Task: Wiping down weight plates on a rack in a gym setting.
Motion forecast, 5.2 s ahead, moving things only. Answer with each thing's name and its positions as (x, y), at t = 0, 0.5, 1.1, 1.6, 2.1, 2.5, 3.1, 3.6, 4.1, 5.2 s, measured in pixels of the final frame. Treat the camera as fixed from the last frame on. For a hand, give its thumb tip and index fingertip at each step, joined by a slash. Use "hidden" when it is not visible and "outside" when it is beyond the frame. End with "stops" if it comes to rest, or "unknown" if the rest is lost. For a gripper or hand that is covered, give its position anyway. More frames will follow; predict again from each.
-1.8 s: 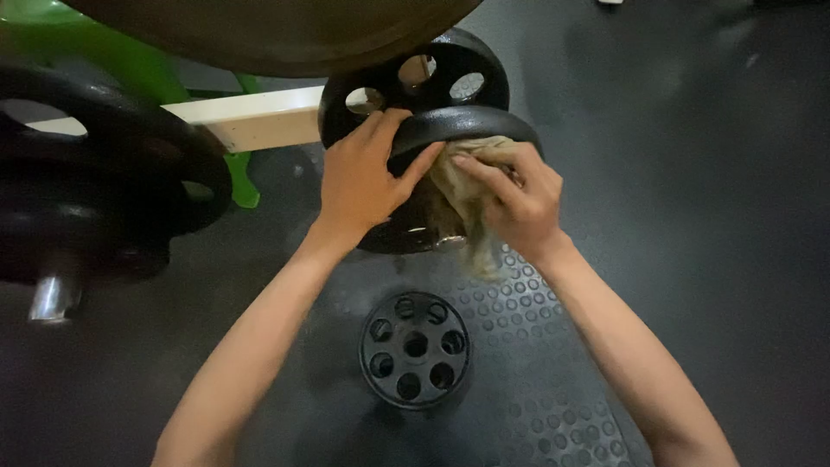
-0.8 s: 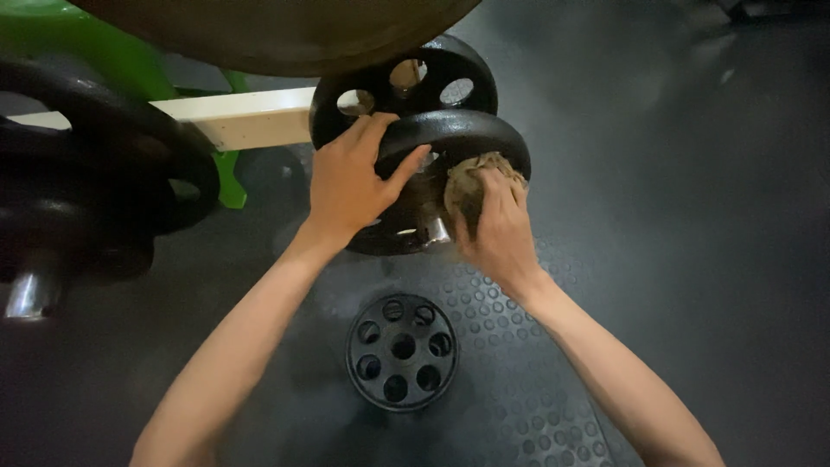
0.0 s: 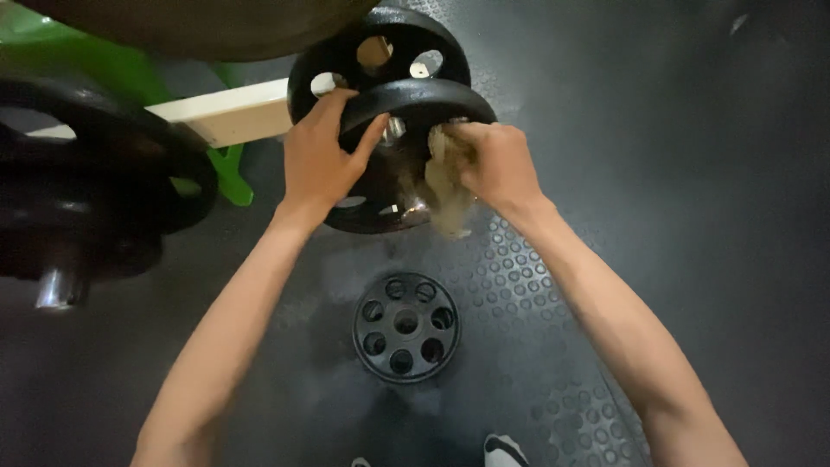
beige cleaning cloth: (447, 179) (444, 138) (435, 143) (467, 162) (458, 168) (479, 174) (446, 185) (459, 176) (448, 155) (457, 143)
left hand: (385, 120)/(356, 96) (382, 119)/(354, 95) (388, 125)/(359, 100) (393, 130)/(360, 99) (379, 138)/(361, 102) stops
right hand: (462, 163)/(447, 132) (447, 138)/(449, 92) (434, 133)/(440, 77) (464, 149)/(439, 77) (450, 136)/(455, 78) (478, 185)/(517, 87) (457, 163)/(451, 155) (461, 189)/(442, 150) (442, 172)/(452, 138) (455, 189)/(449, 131)

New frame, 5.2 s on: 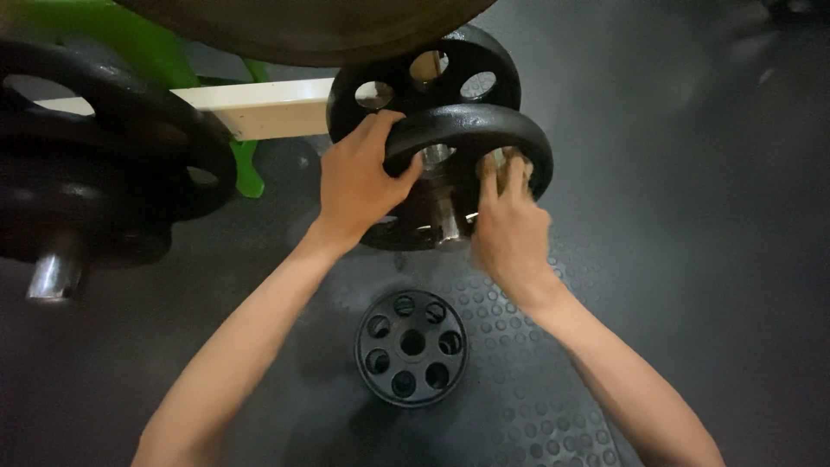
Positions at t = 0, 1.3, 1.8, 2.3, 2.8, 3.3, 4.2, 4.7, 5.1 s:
beige cleaning cloth: (501, 165) (520, 200) (474, 192) (442, 204) (498, 176) (449, 193) (491, 199) (490, 190) (495, 197)
right hand: (491, 212)/(494, 152) (508, 197)/(516, 165) (479, 208)/(477, 155) (452, 219)/(441, 199) (501, 182)/(514, 146) (459, 164)/(446, 96) (482, 165)/(484, 112) (484, 149)/(499, 113) (489, 151)/(522, 105)

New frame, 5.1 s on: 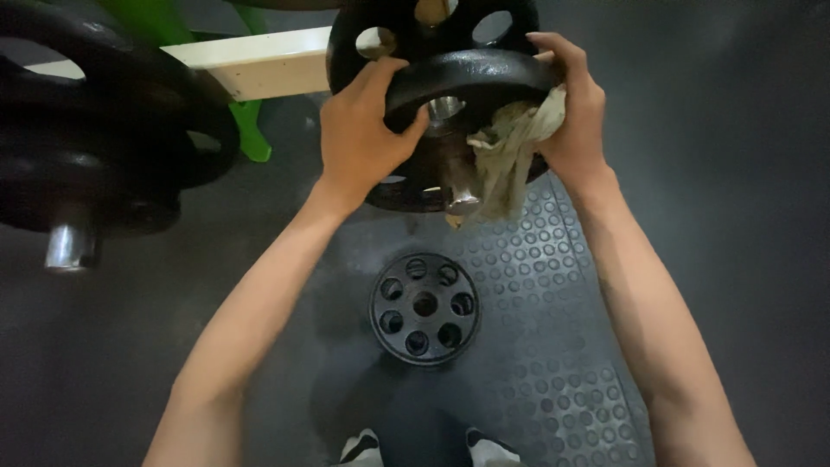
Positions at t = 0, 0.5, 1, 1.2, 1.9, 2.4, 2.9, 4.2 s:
beige cleaning cloth: (511, 149) (522, 142) (525, 141) (522, 145) (522, 140) (512, 142) (574, 126) (498, 150)
left hand: (424, 104)/(407, 66) (430, 106)/(411, 66) (428, 105)/(406, 65) (430, 106)/(411, 67) (421, 109)/(406, 65) (410, 120)/(390, 81) (377, 135)/(354, 126) (432, 145)/(435, 125)
right hand: (504, 99)/(544, 42) (510, 98)/(526, 29) (511, 114)/(536, 49) (517, 108)/(538, 68) (520, 93)/(547, 68) (506, 100)/(534, 32) (591, 72)/(631, 25) (556, 208)/(537, 149)

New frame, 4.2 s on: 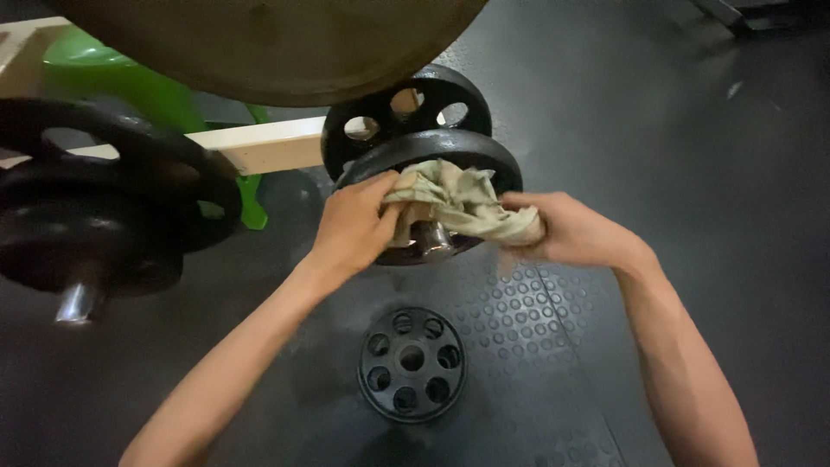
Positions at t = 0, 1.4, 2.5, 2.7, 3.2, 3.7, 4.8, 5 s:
beige cleaning cloth: (454, 205) (500, 215) (549, 250) (510, 241) (459, 230) (425, 200) (405, 198) (405, 201)
left hand: (399, 202)/(402, 186) (453, 226)/(480, 210) (520, 256)/(531, 230) (476, 226)/(487, 210) (423, 218)/(431, 198) (331, 149)/(336, 140) (351, 141)/(367, 160) (349, 140)/(365, 163)
right hand: (507, 251)/(486, 202) (496, 214)/(516, 167) (532, 260)/(556, 191) (510, 253)/(529, 179) (437, 226)/(437, 185) (439, 179)/(422, 144) (399, 184)/(395, 134) (396, 172)/(393, 125)

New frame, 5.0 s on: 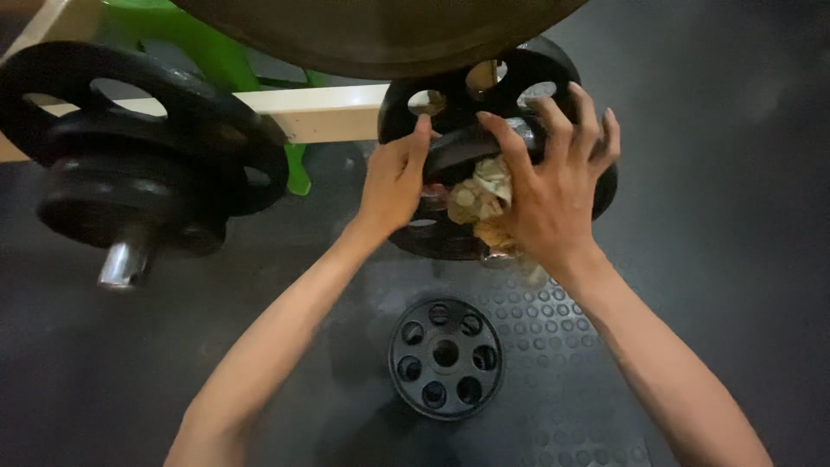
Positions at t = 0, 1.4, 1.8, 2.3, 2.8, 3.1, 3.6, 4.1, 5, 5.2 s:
beige cleaning cloth: (485, 205) (511, 206) (548, 199) (497, 203) (490, 201) (496, 191) (495, 212) (495, 193) (530, 229) (534, 232)
left hand: (426, 127)/(436, 152) (423, 135)/(424, 159) (419, 136)/(424, 165) (416, 136)/(419, 169) (422, 139)/(427, 165) (426, 137)/(425, 166) (418, 142)/(425, 176) (421, 145)/(435, 160) (419, 147)/(421, 172) (420, 152)/(425, 150)
right hand: (476, 169)/(486, 117) (506, 173)/(520, 119) (534, 162)/(569, 144) (512, 212)/(522, 157) (475, 191)/(489, 167) (484, 201)/(493, 183) (490, 209)/(495, 178) (485, 197)/(490, 179) (522, 190)/(564, 98) (526, 192)/(541, 125)

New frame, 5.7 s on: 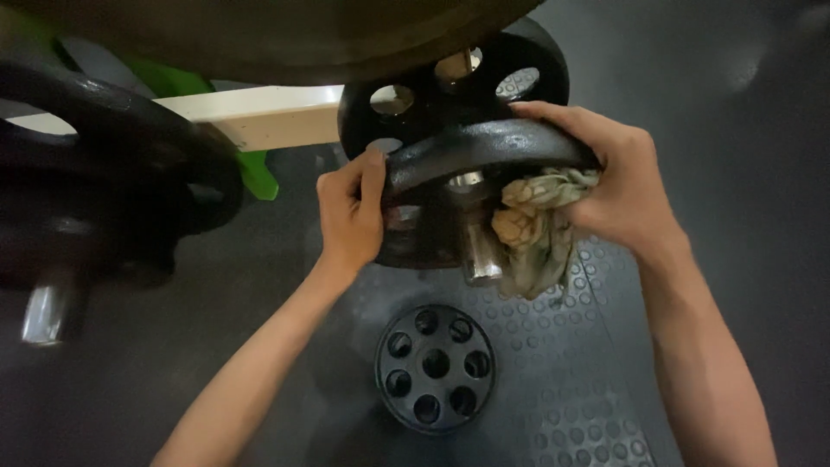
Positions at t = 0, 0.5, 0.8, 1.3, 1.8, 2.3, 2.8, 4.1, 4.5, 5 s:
beige cleaning cloth: (538, 223) (518, 219) (519, 216) (534, 225) (536, 227) (472, 210) (486, 208) (540, 188) (517, 197) (525, 140)
left hand: (378, 158)/(391, 167) (367, 163)/(378, 183) (347, 182)/(374, 189) (363, 166)/(379, 179) (465, 164)/(447, 119) (452, 161)/(439, 122) (453, 164)/(438, 127) (448, 162)/(434, 127) stops
right hand: (531, 190)/(513, 111) (504, 154)/(506, 104) (511, 165)/(549, 61) (559, 185)/(550, 115) (555, 170)/(572, 149) (450, 224)/(487, 158) (487, 211)/(464, 182) (535, 245)/(536, 137) (513, 156)/(531, 94) (526, 126)/(535, 100)

